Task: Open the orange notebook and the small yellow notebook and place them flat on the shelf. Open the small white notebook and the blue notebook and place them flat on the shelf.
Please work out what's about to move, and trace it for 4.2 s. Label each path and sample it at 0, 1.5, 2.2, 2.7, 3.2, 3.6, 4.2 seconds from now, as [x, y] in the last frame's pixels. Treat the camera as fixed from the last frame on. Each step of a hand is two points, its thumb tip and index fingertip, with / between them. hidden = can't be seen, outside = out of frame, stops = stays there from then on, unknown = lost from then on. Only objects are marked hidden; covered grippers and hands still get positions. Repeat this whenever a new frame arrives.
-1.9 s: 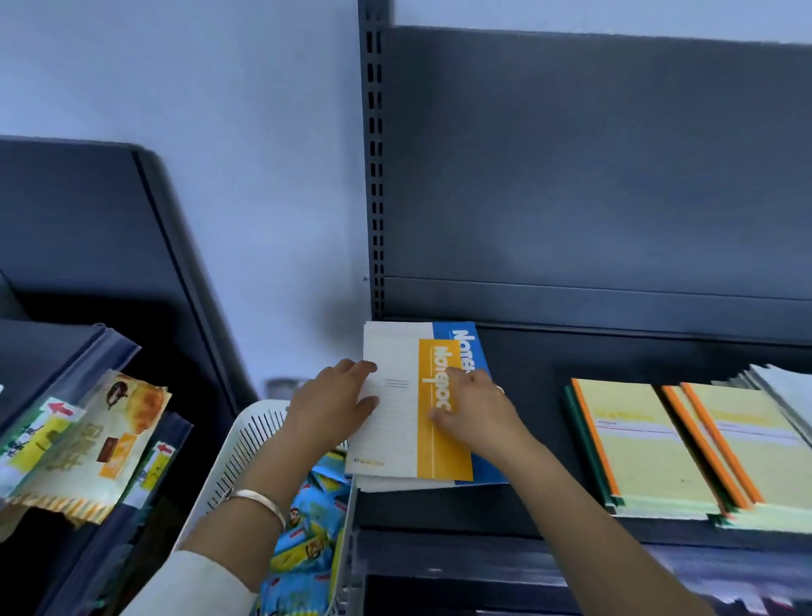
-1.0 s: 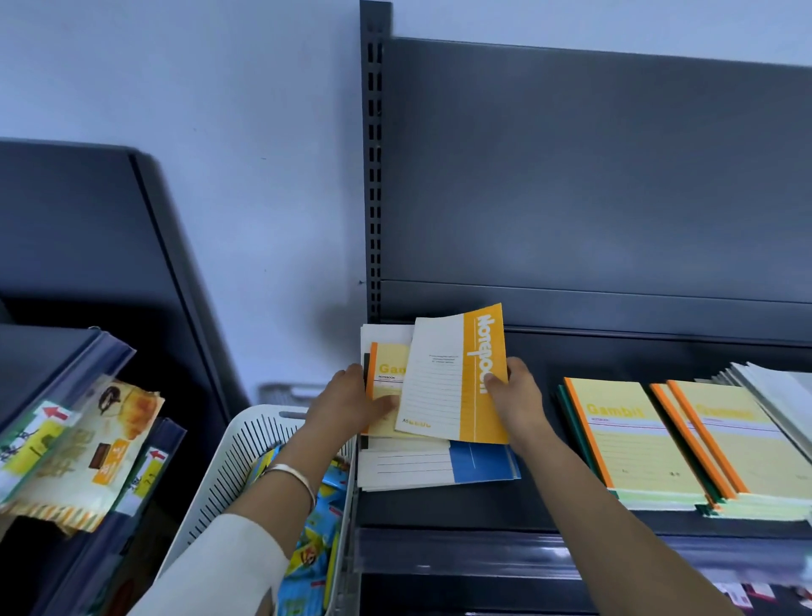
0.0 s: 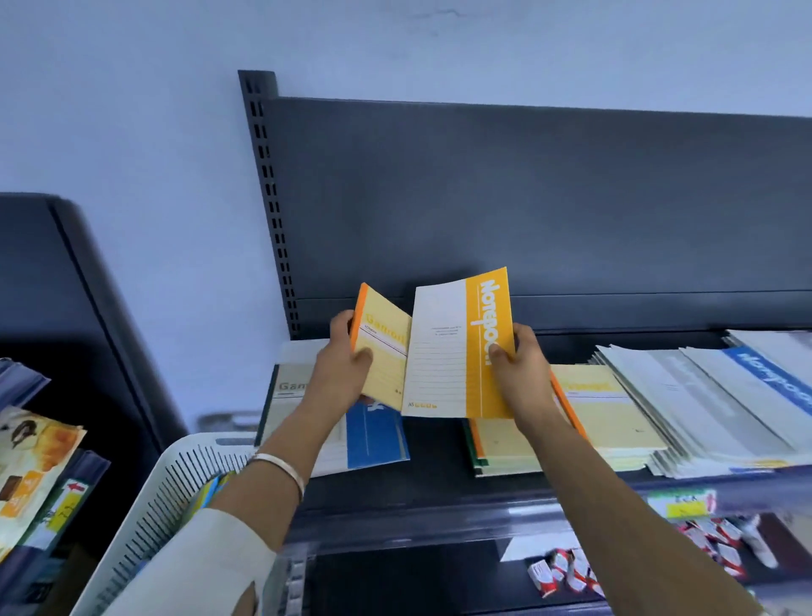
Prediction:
orange and white notebook: [459, 345] [682, 385] [654, 399] [676, 395] stops
small yellow Gambit notebook: [383, 345] [601, 410] stops
small white Gambit notebook: [292, 400] [292, 400] [292, 400] [292, 400] [292, 400] [310, 407] [299, 410]
blue and white notebook: [345, 419] [345, 419] [345, 419] [345, 419] [345, 419] [345, 419] [334, 405]
left hand: [363, 346]/[357, 310] [639, 370]/[636, 357] [670, 377]/[658, 362] [517, 375]/[507, 357] [302, 360]/[304, 342] [303, 397]/[284, 366] [291, 406]/[265, 393]
right hand: [495, 339]/[503, 324] [752, 364]/[755, 341] [710, 418]/[688, 401] [573, 368]/[550, 337] [378, 361]/[371, 336] [351, 399]/[359, 363] [347, 417]/[362, 361]

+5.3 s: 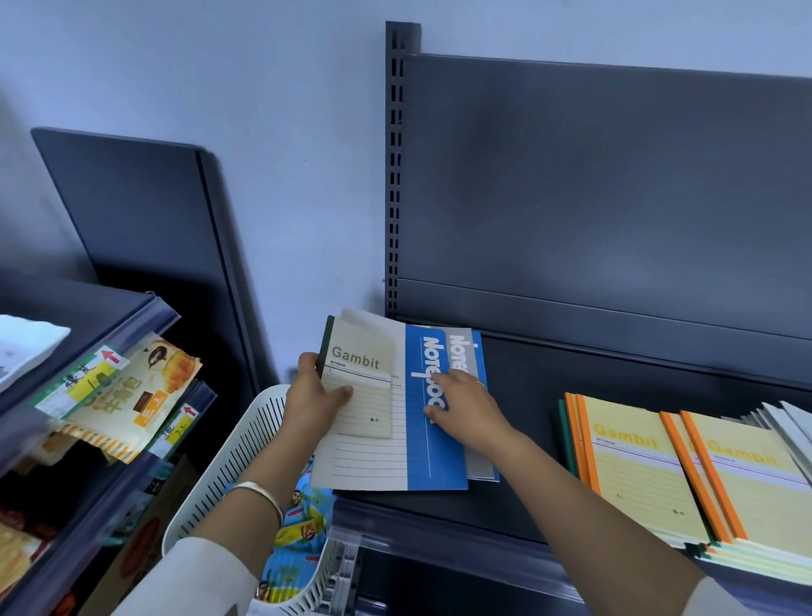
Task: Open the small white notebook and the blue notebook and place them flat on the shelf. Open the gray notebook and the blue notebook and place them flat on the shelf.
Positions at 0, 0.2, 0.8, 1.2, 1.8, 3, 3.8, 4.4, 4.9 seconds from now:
small white Gambit notebook: [357, 378] [355, 361] [531, 345] [738, 423] [637, 446] [630, 460] stops
blue and white notebook: [396, 404] [396, 389] [616, 389] outside outside outside outside outside outside
left hand: [349, 384]/[329, 363] [348, 370]/[327, 348] [514, 344]/[503, 330] [724, 420]/[698, 380] [630, 431]/[614, 407] outside outside outside outside
right hand: [424, 402]/[431, 369] [433, 384]/[445, 349] [672, 378]/[673, 368] outside outside outside outside outside outside

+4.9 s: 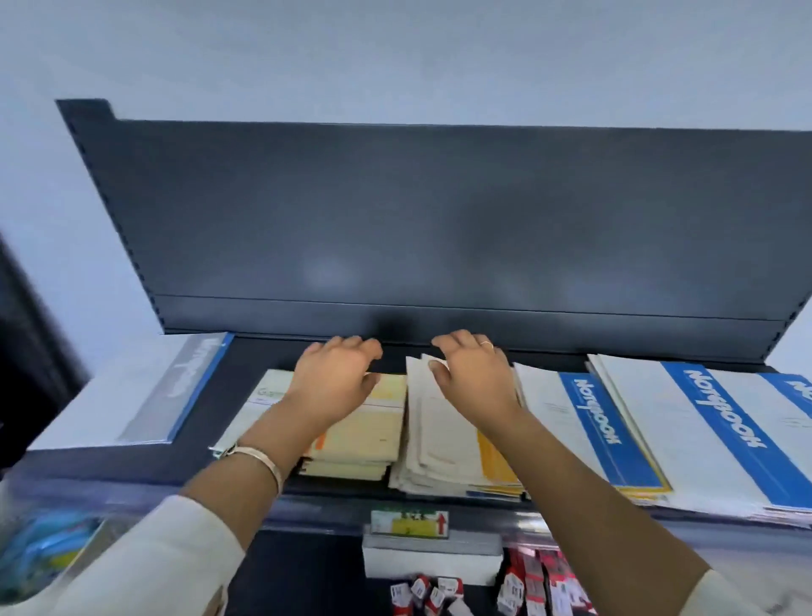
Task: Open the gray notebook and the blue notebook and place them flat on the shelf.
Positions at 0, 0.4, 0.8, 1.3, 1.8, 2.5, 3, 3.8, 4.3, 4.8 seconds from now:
gray and white notebook: [133, 390] [133, 390] [133, 390] [133, 390] [125, 395] [119, 385] [125, 360] [443, 410] [663, 422] [681, 414]
blue and white notebook: [200, 387] [200, 387] [200, 387] [200, 387] [200, 387] [170, 389] [160, 351] [528, 441] outside outside
left hand: [380, 365]/[381, 346] [87, 354]/[91, 335] [61, 340]/[66, 325] [107, 365]/[109, 334] [99, 385]/[91, 366] [78, 375]/[76, 356] [76, 357]/[73, 342] [382, 379]/[392, 346] [610, 389]/[612, 361] [640, 381]/[636, 351]
right hand: [432, 354]/[433, 332] [193, 345]/[202, 321] [141, 341]/[150, 326] [156, 391]/[177, 367] [154, 384]/[179, 358] [177, 374]/[196, 353] [180, 351]/[188, 356] [568, 465]/[568, 463] outside outside

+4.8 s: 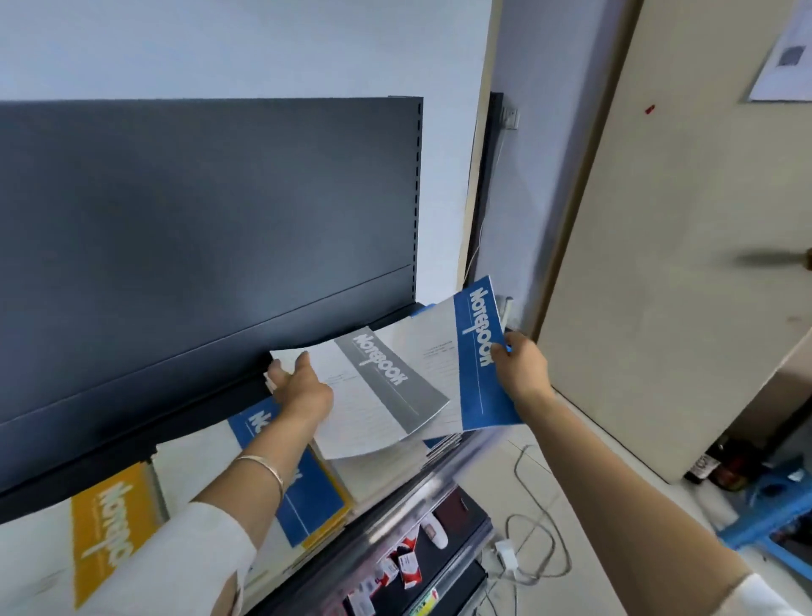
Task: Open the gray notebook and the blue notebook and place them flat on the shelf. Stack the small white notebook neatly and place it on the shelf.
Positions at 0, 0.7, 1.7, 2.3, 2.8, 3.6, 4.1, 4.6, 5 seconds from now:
gray and white notebook: [362, 391] [343, 415] [339, 421] [331, 383] stops
blue and white notebook: [450, 358] [463, 353] [493, 351] [490, 360] hidden hidden hidden hidden hidden
left hand: [310, 387]/[300, 353] [421, 397]/[394, 372] [429, 398]/[401, 373] [232, 454]/[219, 435] outside outside outside outside outside
right hand: [498, 344]/[492, 347] [485, 324]/[483, 329] [445, 377]/[433, 356] [292, 413]/[274, 388] outside outside outside outside outside

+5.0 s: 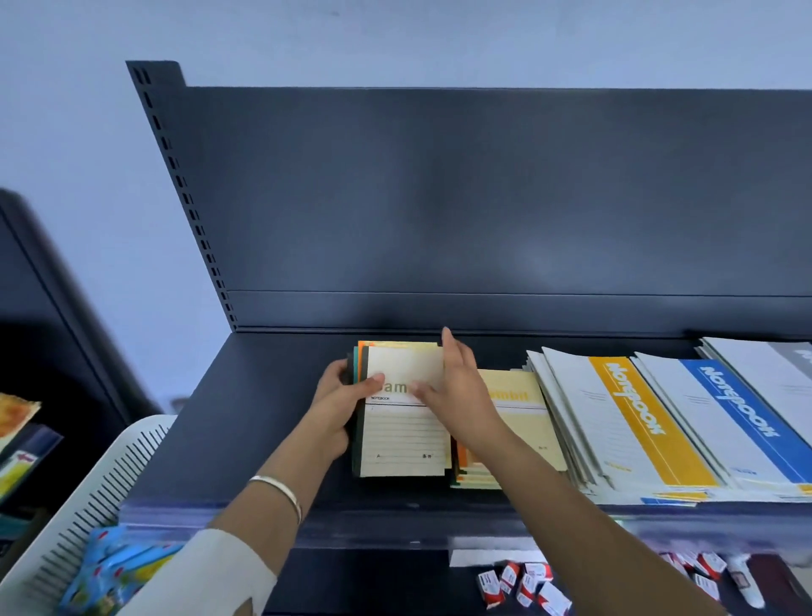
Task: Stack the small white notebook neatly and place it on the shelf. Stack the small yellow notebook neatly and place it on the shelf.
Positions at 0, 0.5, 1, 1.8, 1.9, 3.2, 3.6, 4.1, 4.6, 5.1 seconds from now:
stack of small notebooks with white top cover: [402, 409] [375, 383] [369, 381] [374, 383] [374, 382] [229, 403] [224, 404] [224, 404] [224, 404] [232, 406]
left hand: [386, 379]/[367, 363] [364, 373]/[345, 333] [321, 325]/[340, 322] [336, 339]/[346, 337] [354, 373]/[343, 349] [215, 387]/[208, 405] [212, 385]/[192, 403] [211, 389]/[192, 404] [211, 386]/[200, 386] [257, 373]/[252, 350]
right hand: [409, 378]/[446, 322] [387, 374]/[398, 347] [387, 344]/[406, 317] [395, 385]/[400, 357] [396, 385]/[399, 356] [260, 384]/[270, 394] [266, 390]/[274, 400] [267, 392]/[269, 400] [262, 391]/[282, 382] [329, 387]/[339, 362]

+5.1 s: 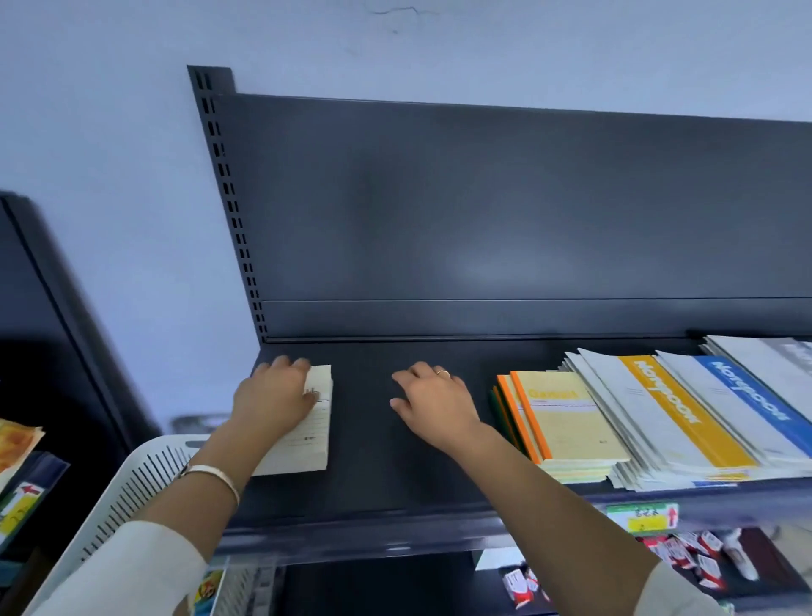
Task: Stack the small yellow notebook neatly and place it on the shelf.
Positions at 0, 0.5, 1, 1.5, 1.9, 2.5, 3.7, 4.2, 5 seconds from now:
stack of small yellow notebooks: [561, 423] [561, 423] [554, 425] [562, 424] [531, 392] [505, 379] [454, 390] [418, 410] [426, 412]
left hand: [316, 384]/[305, 361] [520, 410]/[506, 390] [538, 399]/[496, 404] [550, 393]/[517, 401] [517, 371]/[482, 352] [511, 369]/[451, 325] [433, 374]/[425, 365] [390, 381]/[385, 403] [401, 387]/[388, 394]
right hand: [394, 395]/[396, 370] [561, 403]/[552, 379] [567, 415]/[556, 399] [569, 409]/[554, 389] [532, 373]/[520, 371] [508, 373]/[512, 335] [470, 376]/[472, 368] [433, 387]/[440, 403] [434, 384]/[438, 355]

